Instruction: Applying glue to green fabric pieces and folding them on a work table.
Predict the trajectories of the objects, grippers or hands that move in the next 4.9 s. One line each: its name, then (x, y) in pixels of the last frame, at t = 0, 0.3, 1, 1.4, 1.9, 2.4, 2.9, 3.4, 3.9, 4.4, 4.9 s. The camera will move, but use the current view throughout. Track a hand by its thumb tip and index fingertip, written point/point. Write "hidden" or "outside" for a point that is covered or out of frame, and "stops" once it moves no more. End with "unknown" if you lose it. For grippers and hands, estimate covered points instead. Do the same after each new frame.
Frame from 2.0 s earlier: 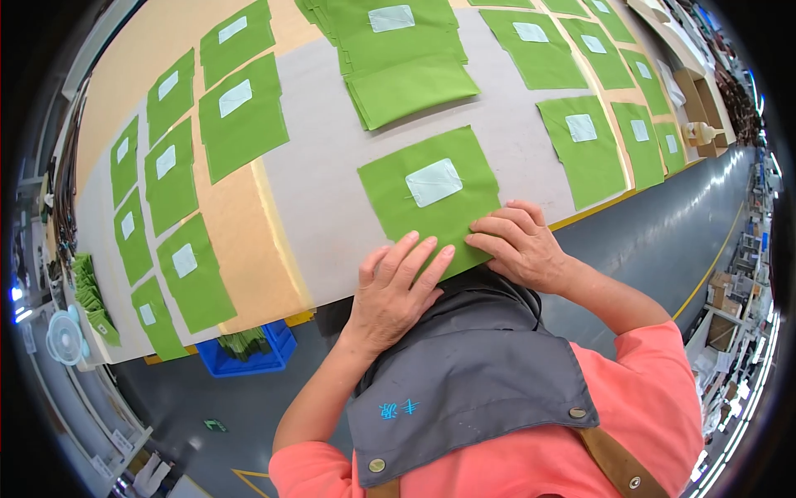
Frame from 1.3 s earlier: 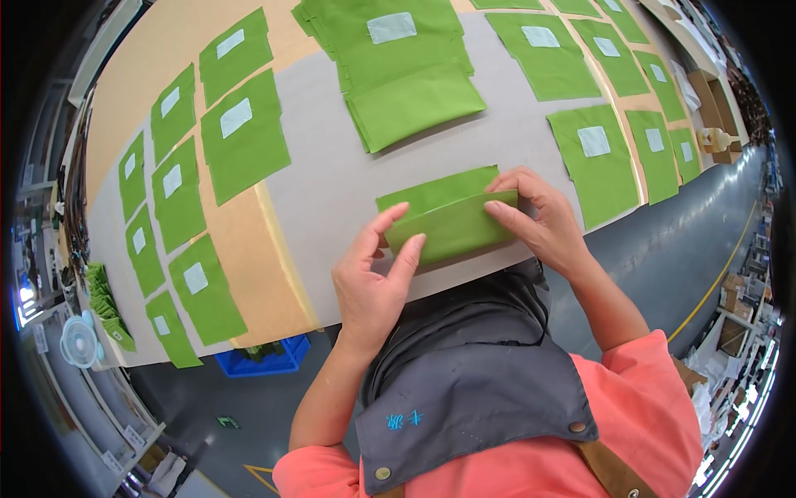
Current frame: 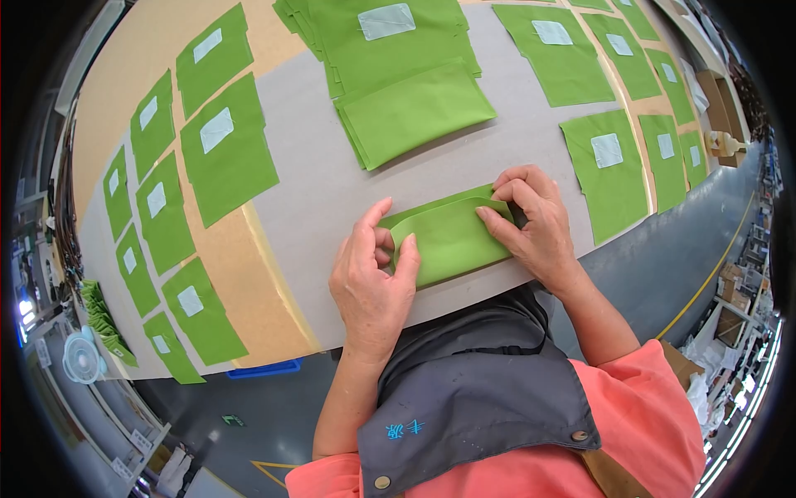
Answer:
left hand: (407, 243)/(385, 204) (408, 241)/(384, 202) (409, 243)/(385, 206) (476, 260)/(471, 222) (477, 261)/(469, 224) (481, 266)/(470, 225) (475, 272)/(466, 227) (475, 273)/(465, 226) (473, 264)/(454, 218) (465, 260)/(448, 214) (415, 259)/(412, 221)

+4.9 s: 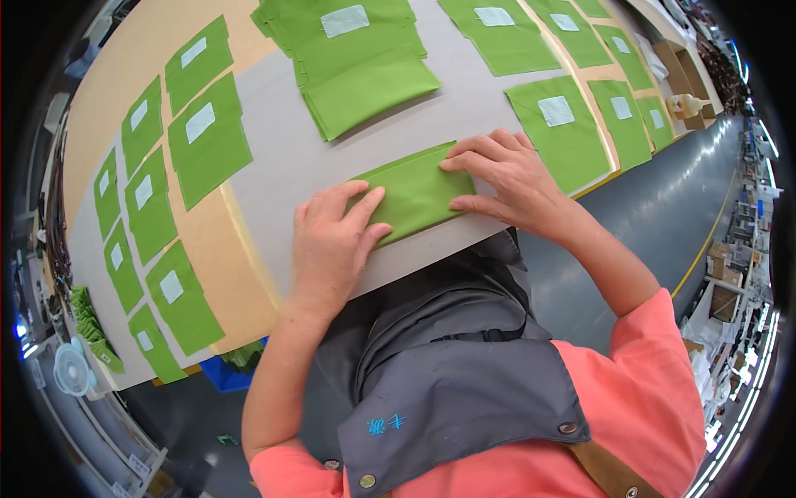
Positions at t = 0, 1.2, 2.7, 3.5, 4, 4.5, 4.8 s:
green fabric piece with pale patch: (412, 194) (415, 195) (410, 195) (375, 82) stops
green fabric piece with pale patch: (208, 141) (208, 141) (208, 141) (208, 141) (210, 139) (228, 184) (258, 209)
left hand: (382, 227)/(375, 190) (419, 240)/(391, 179) (367, 252)/(328, 204) (384, 252)/(336, 202) (396, 249)/(355, 207) (285, 228)/(254, 202) (287, 251)/(284, 237)
right hand: (460, 195)/(454, 164) (438, 250)/(430, 166) (445, 179)/(441, 132) (392, 55)/(394, 49) (257, 160)/(256, 153) (293, 194)/(288, 186) (347, 270)/(288, 206)

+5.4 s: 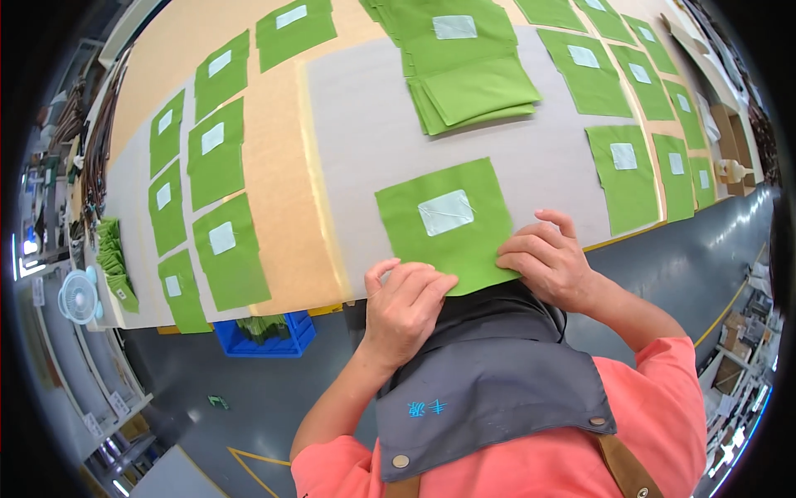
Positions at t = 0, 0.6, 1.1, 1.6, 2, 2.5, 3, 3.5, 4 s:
green fabric piece with pale patch: (449, 228) (473, 219) stops
left hand: (432, 293)/(451, 280) (432, 236)/(416, 210) (430, 230)/(410, 198) (430, 230)/(410, 197) (427, 226)/(407, 192) (496, 250)/(494, 215) (492, 248)/(489, 214) (488, 250)/(485, 211) (487, 257)/(478, 213)
right hand: (515, 265)/(509, 262) (511, 209)/(524, 202) (510, 209)/(527, 203) (510, 209)/(526, 203) (509, 207)/(526, 201) (512, 203)/(527, 199) stops

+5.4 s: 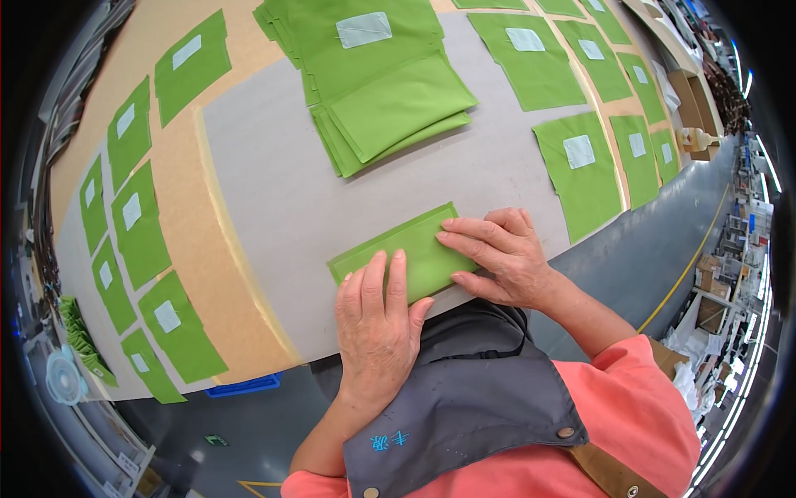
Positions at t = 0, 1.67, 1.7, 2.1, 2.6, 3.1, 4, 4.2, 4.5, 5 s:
green fabric piece with pale patch: (400, 256) (400, 258) (402, 257) (400, 264) (400, 264) (404, 255) (397, 258) (396, 260) (393, 111) (389, 112)
left hand: (424, 301)/(400, 254) (428, 283)/(404, 229) (430, 283)/(405, 228) (358, 306)/(312, 259) (373, 330)/(323, 283) (401, 339)/(379, 304) (403, 312)/(371, 260) (380, 303)/(345, 263) (387, 297)/(352, 260) (405, 294)/(375, 257)
right hand: (459, 274)/(445, 235) (425, 317)/(410, 231) (426, 313)/(413, 228) (458, 289)/(460, 196) (446, 335)/(431, 242) (373, 308)/(332, 235) (427, 239)/(424, 205) (423, 237)/(425, 215) (408, 66)/(410, 59) (219, 81)/(226, 72)

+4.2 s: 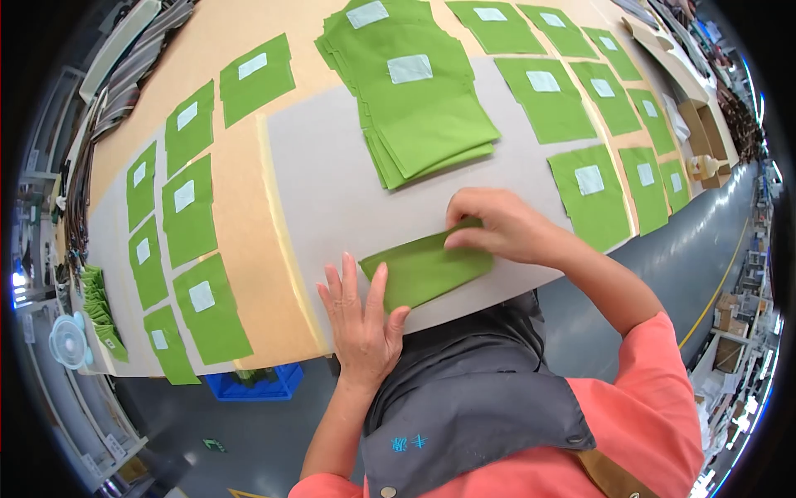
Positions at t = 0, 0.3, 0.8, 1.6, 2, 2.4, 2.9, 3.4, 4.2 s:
green fabric piece with pale patch: (427, 265) (432, 139) stops
green fabric piece with pale patch: (256, 78) (256, 78) (263, 78) (340, 248) (366, 273) (440, 285) (435, 272) stops
left hand: (408, 305)/(381, 265) (414, 301)/(387, 265) (431, 300)/(407, 265) (332, 301)/(338, 280) (363, 332)/(378, 314) (427, 340)/(434, 322) (398, 278)/(388, 260) (398, 277)/(377, 247) (399, 278)/(378, 246)
right hand: (451, 246)/(454, 228) (445, 102)/(447, 97) (281, 98)/(287, 91) (398, 310)/(377, 236) (440, 300)/(426, 298) (497, 318)/(494, 313) (472, 256)/(482, 245) stops

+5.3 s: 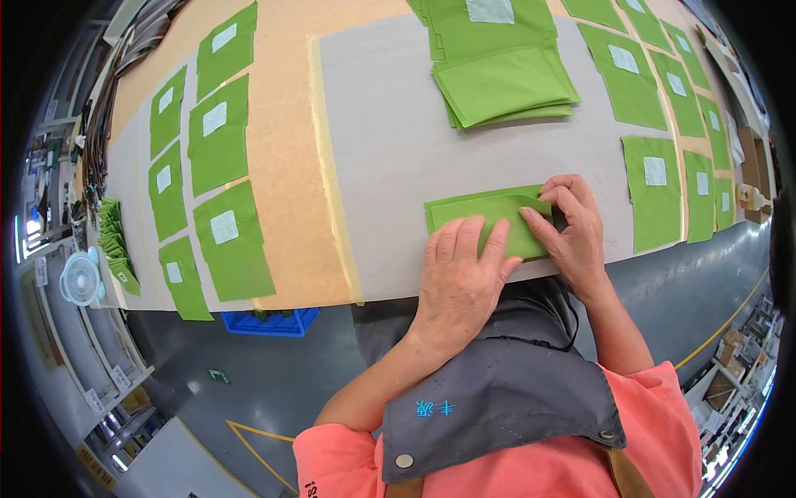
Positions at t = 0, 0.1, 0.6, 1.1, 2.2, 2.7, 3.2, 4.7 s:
left hand: (511, 261)/(504, 222) (509, 262)/(500, 221) (500, 267)/(497, 220) (500, 271)/(504, 230) (498, 273)/(487, 216) (493, 261)/(481, 212) (464, 241)/(470, 208) (437, 255)/(412, 196)
right hand: (528, 212)/(546, 207) (528, 214)/(547, 207) (531, 217)/(549, 204) (530, 255)/(540, 220) (523, 259)/(529, 218) (527, 250)/(531, 220) (533, 238)/(528, 214) (523, 275)/(546, 189)

